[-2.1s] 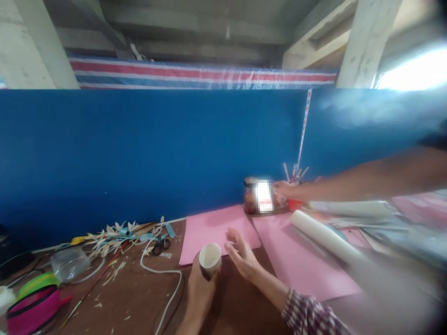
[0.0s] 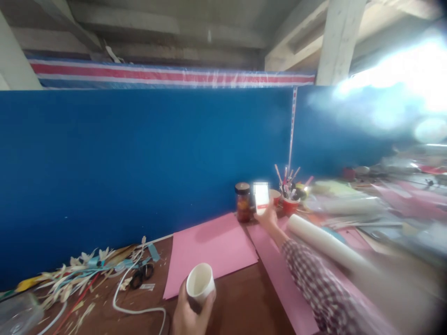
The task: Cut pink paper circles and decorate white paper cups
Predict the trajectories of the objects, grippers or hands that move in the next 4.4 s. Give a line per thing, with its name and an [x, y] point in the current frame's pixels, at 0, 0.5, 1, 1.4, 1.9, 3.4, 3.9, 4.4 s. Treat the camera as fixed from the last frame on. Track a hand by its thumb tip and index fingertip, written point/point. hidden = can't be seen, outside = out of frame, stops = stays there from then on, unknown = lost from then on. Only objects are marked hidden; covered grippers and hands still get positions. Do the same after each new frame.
white paper cup: [200, 286] [201, 285] [191, 284] [192, 282] [194, 282] [194, 285] [204, 290] [206, 290]
smartphone with lit screen: [262, 198] [232, 204] [205, 214] stops
left hand: [209, 287]/[194, 275] [209, 290]/[195, 274] [201, 286]/[186, 273] [202, 284]/[188, 273] [203, 285]/[189, 274] [205, 288]/[186, 273] [216, 295]/[190, 270] [207, 296]/[175, 273]
right hand: [257, 207]/[268, 197] [228, 227]/[245, 198] [203, 229]/[219, 209] [204, 228]/[218, 209] [202, 227]/[218, 209] [271, 279]/[260, 257] [318, 238]/[315, 232] [301, 247]/[302, 242]

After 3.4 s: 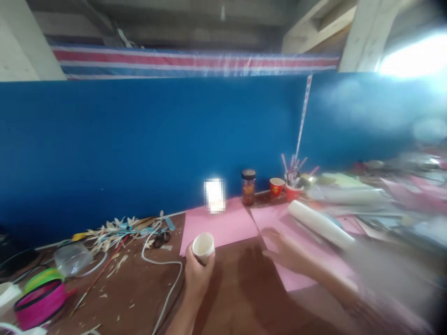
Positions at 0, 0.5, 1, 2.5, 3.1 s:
white paper cup: [203, 248] [211, 253] [213, 251] [211, 257] [211, 257]
white marker with green tip: hidden hidden [296, 229] [245, 296] [255, 269]
green marker cap: hidden hidden hidden [198, 309] [230, 297]
left hand: [212, 250]/[196, 240] [221, 257]/[200, 238] [214, 255]/[189, 236] [204, 316]/[201, 290] [225, 296]/[220, 288]
right hand: [267, 249]/[260, 232] [315, 220]/[312, 216] [298, 227]/[299, 224] [254, 332]/[244, 326] [252, 267]/[252, 261]

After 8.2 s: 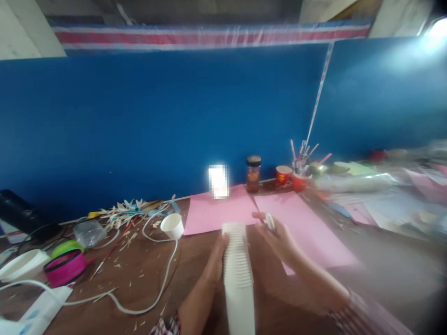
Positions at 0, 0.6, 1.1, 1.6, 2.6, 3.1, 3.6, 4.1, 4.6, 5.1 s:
stack of white paper cups: [238, 277] [235, 274] [239, 273] [244, 233] [272, 171] stops
white paper cup: hidden hidden [239, 228] [303, 198] [299, 195] [298, 196] [304, 194] [327, 200] [275, 214] [274, 220]
white marker with green tip: [270, 221] [253, 221] [256, 217] [279, 211] [321, 200] [320, 200] [328, 200] [317, 203] [303, 208] [296, 213]
pink paper sheet: [300, 231] [300, 231] [300, 231] [300, 231] [300, 231] [300, 231] [299, 234] [315, 279] [246, 291] [247, 288]
left hand: [231, 234]/[239, 229] [229, 228]/[249, 240] [233, 228]/[253, 241] [225, 196]/[241, 203] [280, 166]/[264, 160] [280, 173]/[263, 167] [294, 242]/[283, 223] [295, 307]/[286, 268] [222, 286]/[223, 270] [216, 246]/[208, 237]
right hand: [256, 224]/[253, 218] [242, 230]/[246, 238] [245, 226]/[249, 230] [320, 191]/[318, 203] [313, 195]/[312, 205] [313, 194]/[312, 203] [320, 191]/[318, 203] [354, 195]/[349, 214] [290, 204]/[291, 218] [285, 210]/[287, 223]

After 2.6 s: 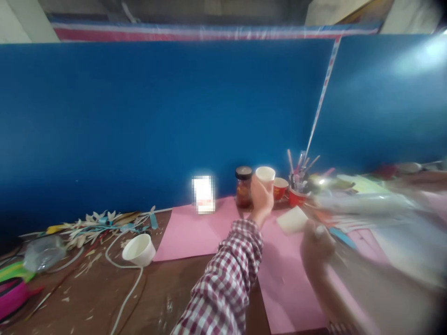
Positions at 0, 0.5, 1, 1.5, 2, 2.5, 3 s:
white paper cup: [293, 221] [292, 221] [298, 220] [326, 239] [259, 249] [260, 252] [257, 253]
white marker with green tip: [319, 230] [318, 230] [329, 231] [314, 237] [294, 245] [287, 246] [285, 248]
pink paper sheet: [293, 270] [293, 270] [289, 276] outside outside outside outside
left hand: [272, 181]/[256, 172] [273, 189]/[255, 180] [284, 282]/[273, 251] outside/[270, 322] outside/[190, 319] [190, 279]/[182, 264] [189, 265]/[184, 265]
right hand: [309, 222]/[308, 234] [310, 221]/[308, 232] [318, 219]/[315, 233] [364, 240]/[355, 263] [278, 239]/[280, 256] [273, 241]/[276, 258] [271, 243]/[272, 256]

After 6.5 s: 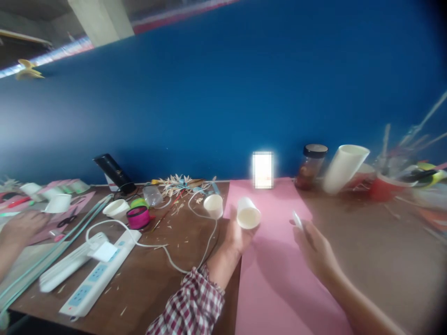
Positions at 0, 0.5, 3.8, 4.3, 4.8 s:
white paper cup: [247, 214] [242, 203] [264, 238] [267, 236] [266, 240]
white marker with green tip: [298, 222] [290, 230] [311, 237] [309, 237] [296, 235]
left hand: [236, 203]/[247, 206] [243, 204]/[236, 195] [251, 226]/[253, 214] [271, 245]/[259, 219] [277, 249]/[267, 231]
right hand: [294, 228]/[291, 223] [292, 235]/[289, 234] [309, 243]/[307, 242] [309, 243]/[309, 247] [283, 242]/[289, 230]

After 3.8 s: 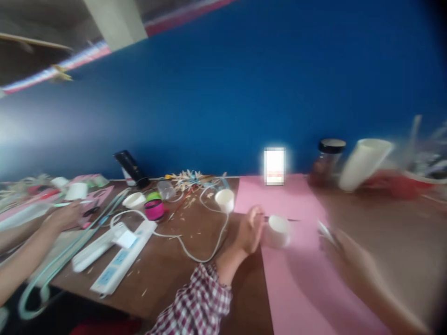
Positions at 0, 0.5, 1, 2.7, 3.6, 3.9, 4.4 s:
white marker with green tip: [327, 234] [324, 233] [310, 230] [338, 268] [334, 283] [337, 278] [358, 272]
left hand: [265, 219]/[266, 209] [284, 239]/[271, 214] [291, 243]/[280, 225] [289, 251]/[280, 225] [283, 243]/[277, 222] [282, 241]/[275, 219] [283, 240]/[274, 218]
right hand: [324, 239]/[322, 238] [325, 238]/[324, 243] [297, 236]/[303, 225] [336, 268]/[325, 256] [347, 286]/[323, 263] [348, 287]/[325, 266] [356, 273]/[339, 267]

